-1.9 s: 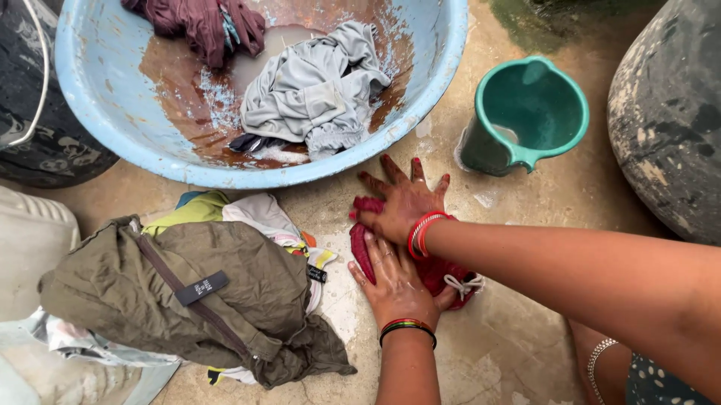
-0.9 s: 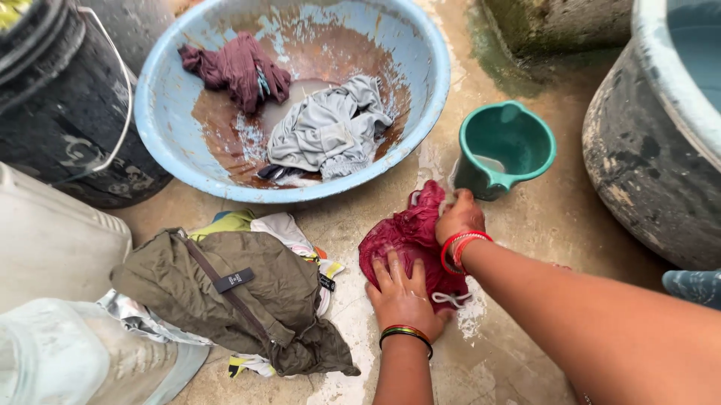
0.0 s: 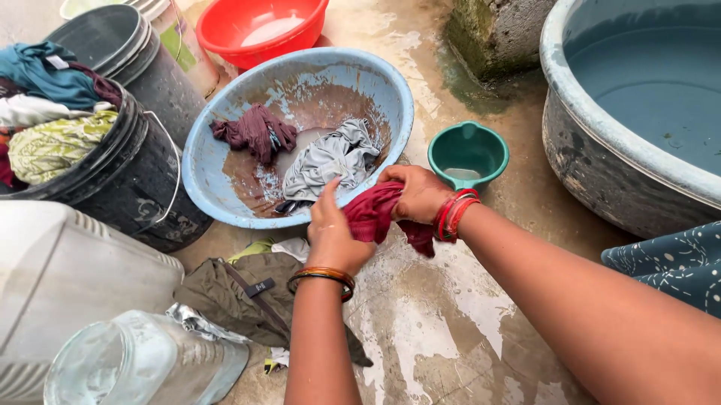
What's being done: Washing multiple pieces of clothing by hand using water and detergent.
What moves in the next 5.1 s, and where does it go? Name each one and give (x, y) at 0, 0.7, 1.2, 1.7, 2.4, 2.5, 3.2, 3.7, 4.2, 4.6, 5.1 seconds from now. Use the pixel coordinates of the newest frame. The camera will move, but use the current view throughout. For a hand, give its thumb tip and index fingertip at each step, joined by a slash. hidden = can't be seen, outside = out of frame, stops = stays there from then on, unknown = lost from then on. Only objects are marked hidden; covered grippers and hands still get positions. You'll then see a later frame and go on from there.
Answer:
dark red drawstring shorts: (383, 214) (334, 128) (293, 96) (297, 144) (306, 148) (300, 147) (320, 125) (311, 124) (314, 148) (311, 150) (305, 136)
left hand: (362, 226)/(335, 187) (324, 129)/(302, 110) (305, 65)/(280, 72) (283, 133)/(301, 126) (286, 128)/(302, 127) (284, 128)/(305, 123) (327, 111)/(299, 92) (287, 116)/(298, 123) (295, 140)/(310, 132) (296, 137)/(311, 133) (309, 133)/(284, 130)
right hand: (391, 211)/(382, 187) (352, 103)/(327, 130) (302, 86)/(293, 104) (282, 133)/(294, 122) (284, 126)/(299, 122) (279, 128)/(290, 119) (317, 85)/(311, 106) (300, 110)/(305, 119) (292, 127)/(308, 124) (289, 131)/(302, 119) (313, 113)/(333, 132)

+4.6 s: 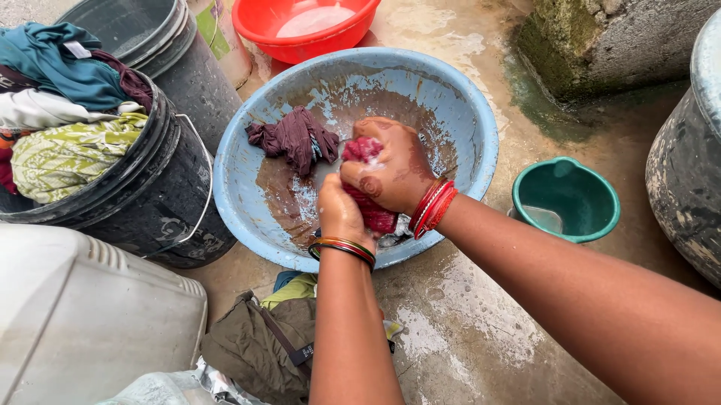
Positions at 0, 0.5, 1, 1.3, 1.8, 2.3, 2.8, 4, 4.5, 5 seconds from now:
dark red drawstring shorts: (366, 189) (365, 177) (418, 278) (427, 294) (491, 362) (457, 369) (456, 332) (457, 336) (479, 328) (457, 314)
green plastic mug: (564, 202) (564, 202) (564, 202) (564, 202) (564, 202) (564, 202) (564, 202) (554, 278) (584, 236) (583, 224)
left hand: (344, 168)/(363, 164) (378, 180)/(337, 167) (396, 272)/(362, 228) (385, 348)/(370, 289) (437, 400)/(419, 343) (448, 365)/(449, 346) (439, 312)/(424, 289) (511, 356)/(495, 308) (522, 362)/(496, 304) (521, 367)/(442, 319)
right hand: (345, 170)/(361, 154) (381, 150)/(395, 167) (443, 275)/(405, 235) (456, 296)/(461, 294) (466, 355)/(469, 331) (498, 351)/(451, 309) (494, 294)/(485, 292) (533, 316)/(521, 303) (598, 243)/(613, 235) (478, 294)/(521, 269)

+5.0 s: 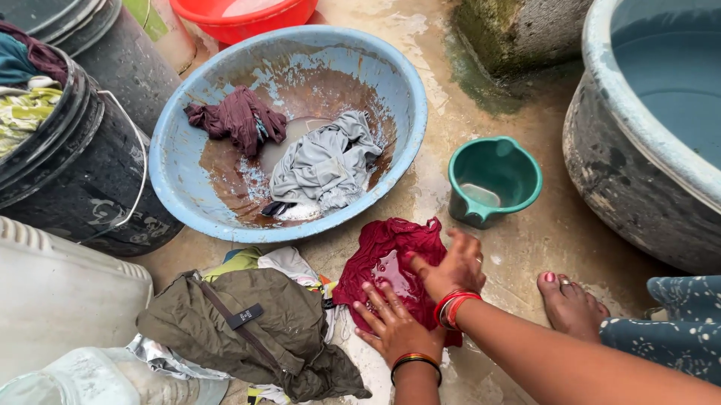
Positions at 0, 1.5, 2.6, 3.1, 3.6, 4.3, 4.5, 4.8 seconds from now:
dark red drawstring shorts: (394, 276) (402, 296) (421, 280) (423, 274) (429, 277) (427, 271) (418, 282) (438, 284)
left hand: (452, 319)/(380, 282) (461, 326)/(405, 288) (459, 313)/(397, 288) (455, 314)/(401, 279) (448, 316)/(415, 283) (441, 306)/(396, 268) (456, 313)/(390, 273) (436, 310)/(411, 280)
right hand: (414, 255)/(453, 230) (363, 294)/(353, 277) (370, 270)/(362, 238) (371, 265)/(365, 237) (372, 299)/(367, 255) (368, 278)/(366, 242) (380, 269)/(368, 233) (389, 315)/(361, 297)

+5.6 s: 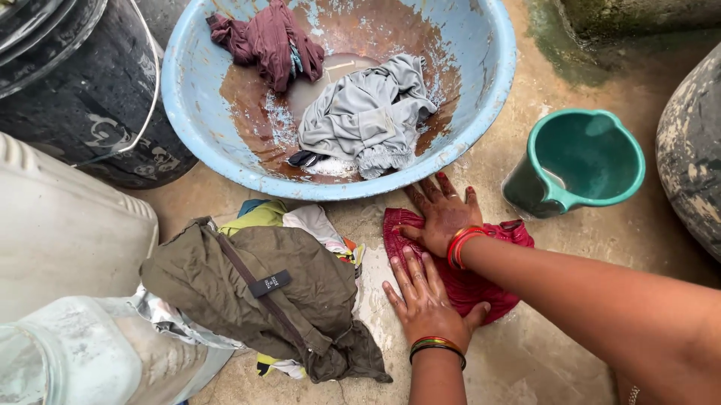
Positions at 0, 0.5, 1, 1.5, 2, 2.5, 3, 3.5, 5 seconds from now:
dark red drawstring shorts: (456, 268) (459, 268) (462, 243) (438, 290) (444, 294) (465, 311) (452, 316) (452, 325) (448, 323)
left hand: (487, 314)/(422, 260) (477, 317)/(419, 256) (455, 260)/(434, 232) (454, 359)/(443, 336) (492, 351)/(415, 285) (474, 361)/(423, 303) (468, 345)/(441, 301) (469, 337)/(428, 290) (488, 348)/(440, 273)
right hand: (399, 232)/(406, 186) (418, 230)/(409, 203) (441, 158)/(436, 176) (465, 249)/(460, 253) (406, 252)/(455, 203) (443, 352)/(413, 305) (402, 326)/(387, 303) (405, 305)/(391, 273) (392, 307)/(379, 264)

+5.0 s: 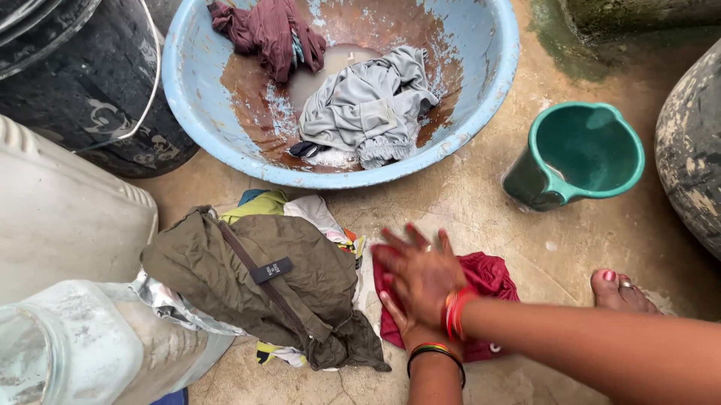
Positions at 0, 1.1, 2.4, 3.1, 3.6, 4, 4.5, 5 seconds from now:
dark red drawstring shorts: (448, 301) (455, 296) (441, 299) (453, 300) (439, 320) (440, 320) (432, 313) (452, 318)
left hand: (489, 326)/(440, 253) (497, 326)/(438, 253) (403, 303)/(411, 291) (430, 244)/(426, 245) (407, 208)/(410, 234) (413, 200)/(420, 215) (397, 200)/(402, 215) (430, 199)/(430, 215)
right hand: (393, 288)/(380, 246) (389, 260)/(393, 212) (478, 261)/(460, 260) (452, 274)/(457, 250) (417, 201)/(398, 218) (414, 205)/(401, 220) (415, 201)/(401, 222) (427, 203)/(421, 212)

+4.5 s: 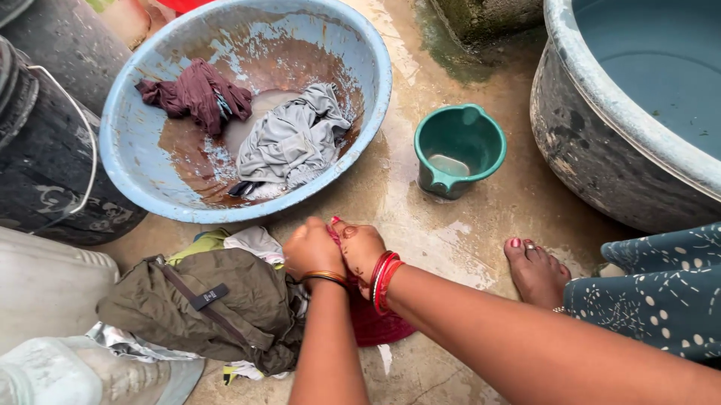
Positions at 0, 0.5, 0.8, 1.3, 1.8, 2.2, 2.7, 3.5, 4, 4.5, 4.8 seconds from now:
dark red drawstring shorts: (372, 313) (389, 313) (372, 317) (361, 322) (386, 313) (387, 311) (373, 281) (374, 295) (368, 282) (373, 294) (365, 290)
left hand: (321, 220)/(331, 232) (345, 214)/(352, 227) (329, 218)/(341, 226) (320, 220)/(333, 223) (347, 227)/(362, 241) (351, 219)/(363, 237) (375, 213)/(381, 222) (328, 249)/(339, 239) (323, 265)/(334, 226) (347, 273)/(339, 271) (358, 271)/(345, 269)
right hand: (339, 217)/(333, 238) (354, 216)/(350, 226) (337, 232)/(328, 235) (329, 228)/(324, 233) (350, 225)/(355, 223) (344, 220)/(340, 225) (336, 222)/(332, 231) (368, 260)/(347, 226) (376, 228)/(368, 221) (397, 266)/(383, 257) (377, 270)/(364, 247)

